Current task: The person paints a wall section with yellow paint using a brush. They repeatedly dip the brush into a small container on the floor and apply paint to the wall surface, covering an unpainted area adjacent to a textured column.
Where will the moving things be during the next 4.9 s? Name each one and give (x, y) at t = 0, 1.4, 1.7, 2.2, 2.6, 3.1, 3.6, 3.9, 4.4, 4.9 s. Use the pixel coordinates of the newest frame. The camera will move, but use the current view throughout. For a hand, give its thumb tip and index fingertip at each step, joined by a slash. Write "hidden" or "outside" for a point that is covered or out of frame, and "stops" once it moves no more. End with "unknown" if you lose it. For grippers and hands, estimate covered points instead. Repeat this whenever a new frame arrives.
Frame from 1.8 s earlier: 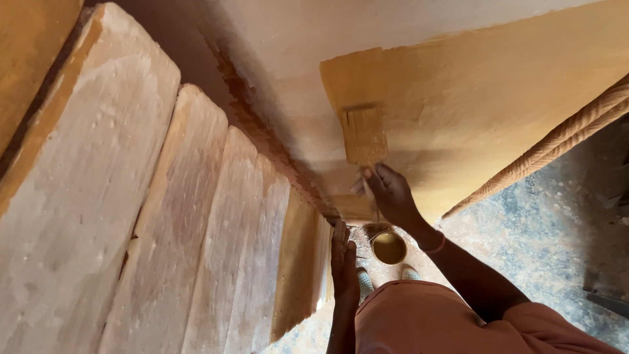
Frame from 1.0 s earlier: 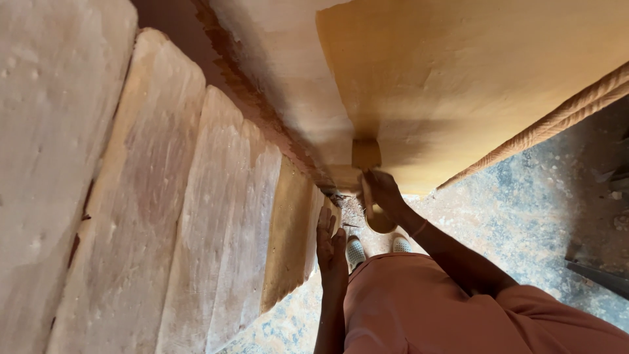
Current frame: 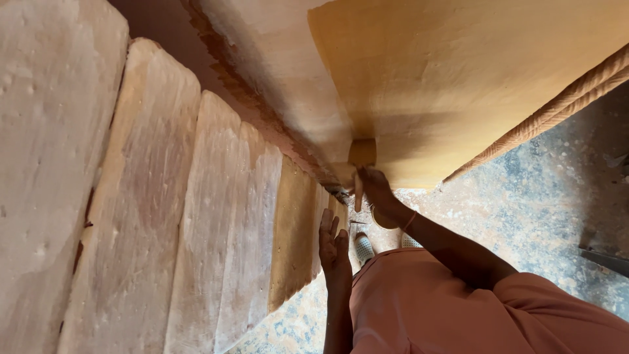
wide paint brush with wooden handle: (362, 164) (337, 147) (338, 137) (363, 179) (347, 152) (364, 154) (373, 162) (367, 162) (378, 179) (363, 162)
left hand: (343, 232)/(328, 210) (347, 231)/(333, 210) (348, 232)/(334, 211) (346, 236)/(331, 215) (347, 236)/(333, 214) (346, 236)/(333, 215) (352, 236)/(338, 215) (347, 239)/(335, 219) stops
right hand: (360, 164)/(351, 177) (338, 159)/(331, 167) (351, 140)/(339, 155) (363, 177)/(356, 182) (338, 161)/(336, 164) (361, 163)/(360, 163) (368, 167)/(365, 178) (365, 176)/(361, 181) (373, 180)/(368, 189) (363, 174)/(357, 177)

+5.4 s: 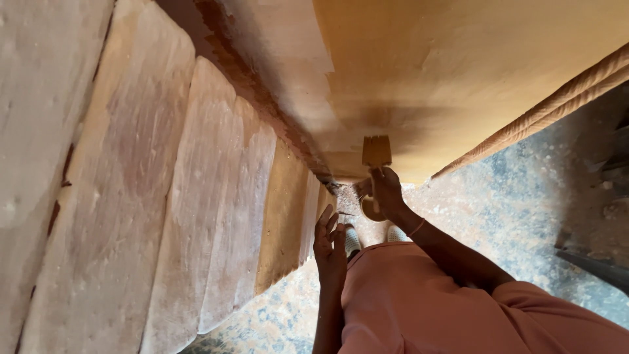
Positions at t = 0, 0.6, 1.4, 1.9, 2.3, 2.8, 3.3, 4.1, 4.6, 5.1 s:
wide paint brush with wooden handle: (376, 164) (339, 113) (358, 152) (392, 136) (398, 203) (450, 210) (473, 251) (402, 220) (381, 211) (380, 209)
left hand: (341, 227)/(333, 208) (340, 226)/(334, 208) (344, 224)/(339, 207) (370, 228)/(362, 210) (396, 253)/(361, 231) (433, 270)/(396, 240) (430, 297)/(410, 282) (421, 240)/(401, 239) (414, 236)/(395, 235) (416, 236)/(398, 235)
right hand: (373, 164)/(368, 170) (341, 133)/(331, 128) (357, 154)/(348, 167) (391, 146)/(382, 154) (402, 206)/(396, 220) (452, 216)/(442, 225) (472, 265)/(469, 267) (390, 211)/(388, 207) (386, 211)/(386, 208) (385, 208)/(383, 204)

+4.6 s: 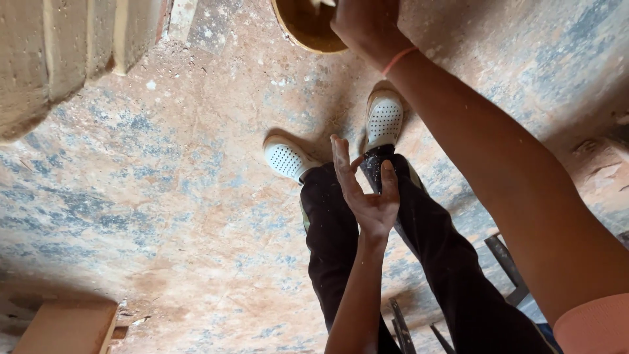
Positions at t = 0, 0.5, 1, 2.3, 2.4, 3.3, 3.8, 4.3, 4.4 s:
wide paint brush with wooden handle: (322, 4) (327, 6) (365, 67) outside outside hidden hidden hidden hidden
left hand: (386, 161)/(340, 141) (389, 160)/(346, 142) (379, 156)/(341, 139) outside outside unknown
right hand: (336, 11)/(339, 2) (345, 12)/outside (386, 100)/(375, 74) outside outside unknown

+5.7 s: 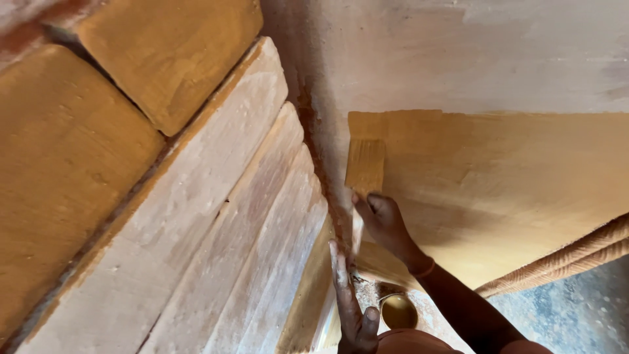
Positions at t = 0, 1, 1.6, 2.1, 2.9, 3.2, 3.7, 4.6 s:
wide paint brush with wooden handle: (363, 189) (336, 152) (332, 156) (356, 196) (360, 183) (358, 179) (356, 225) (351, 218)
left hand: (372, 306)/(337, 251) (378, 329)/(345, 270) (379, 329)/(347, 271) (379, 325)/(346, 271) (369, 332)/(341, 280) (365, 329)/(336, 279) (362, 328)/(334, 284) (359, 334)/(328, 288)
right hand: (354, 196)/(372, 216) (329, 169)/(351, 183) (328, 174)/(349, 189) (351, 210)/(370, 227) (358, 180)/(353, 209) (354, 190)/(348, 211) (349, 229)/(347, 243) (347, 220)/(355, 239)

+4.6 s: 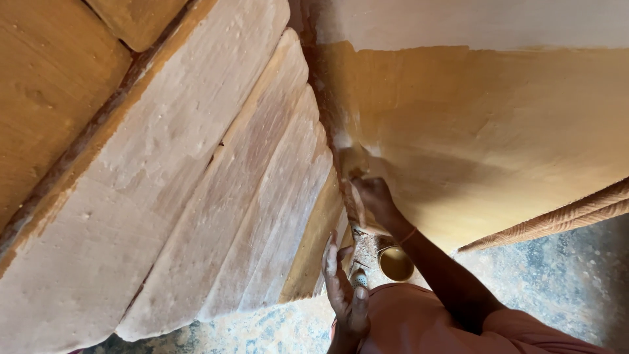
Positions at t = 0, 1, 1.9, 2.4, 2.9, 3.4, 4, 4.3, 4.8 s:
wide paint brush with wooden handle: (356, 174) (362, 176) (368, 181) (374, 175) (370, 183) (376, 195) (355, 170) (347, 169) (369, 172)
left hand: (362, 285)/(332, 242) (361, 274)/(332, 235) (367, 258)/(342, 225) (363, 260)/(338, 225) (363, 263)/(339, 228) (361, 265)/(337, 230) (360, 266)/(335, 233) (359, 266)/(335, 232) (363, 259)/(339, 227)
right hand: (352, 175)/(359, 195) (352, 176)/(359, 199) (366, 182)/(366, 204) (369, 178)/(372, 200) (359, 194)/(355, 193) (370, 200)/(370, 209) (356, 179)/(354, 184) (350, 180)/(349, 185) (367, 188)/(363, 189)

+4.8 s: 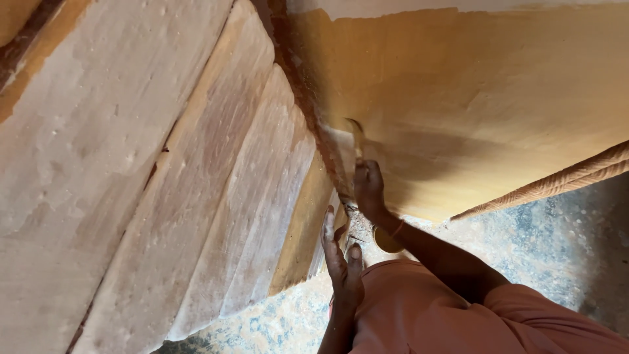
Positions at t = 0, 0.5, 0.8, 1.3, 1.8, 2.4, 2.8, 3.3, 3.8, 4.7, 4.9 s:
wide paint brush with wooden handle: (358, 151) (378, 160) (349, 151) (392, 169) (361, 159) (340, 161) (353, 165) (340, 162) (339, 164) (379, 171) (384, 177)
left hand: (355, 245)/(329, 213) (355, 247)/(331, 217) (359, 249)/(334, 217) (356, 251)/(329, 218) (357, 252)/(333, 219) (359, 217)/(339, 193) (363, 205)/(338, 185) (371, 214)/(348, 189) (376, 218)/(354, 193) (379, 220)/(358, 198) (372, 222)/(351, 200)
right hand: (357, 168)/(353, 169) (372, 179)/(368, 181) (350, 169)/(348, 173) (383, 179)/(375, 181) (358, 179)/(359, 180) (349, 177)/(347, 182) (355, 181)/(352, 186) (353, 181)/(350, 180) (354, 176)/(351, 178) (370, 189)/(370, 190) (372, 192)/(372, 191)

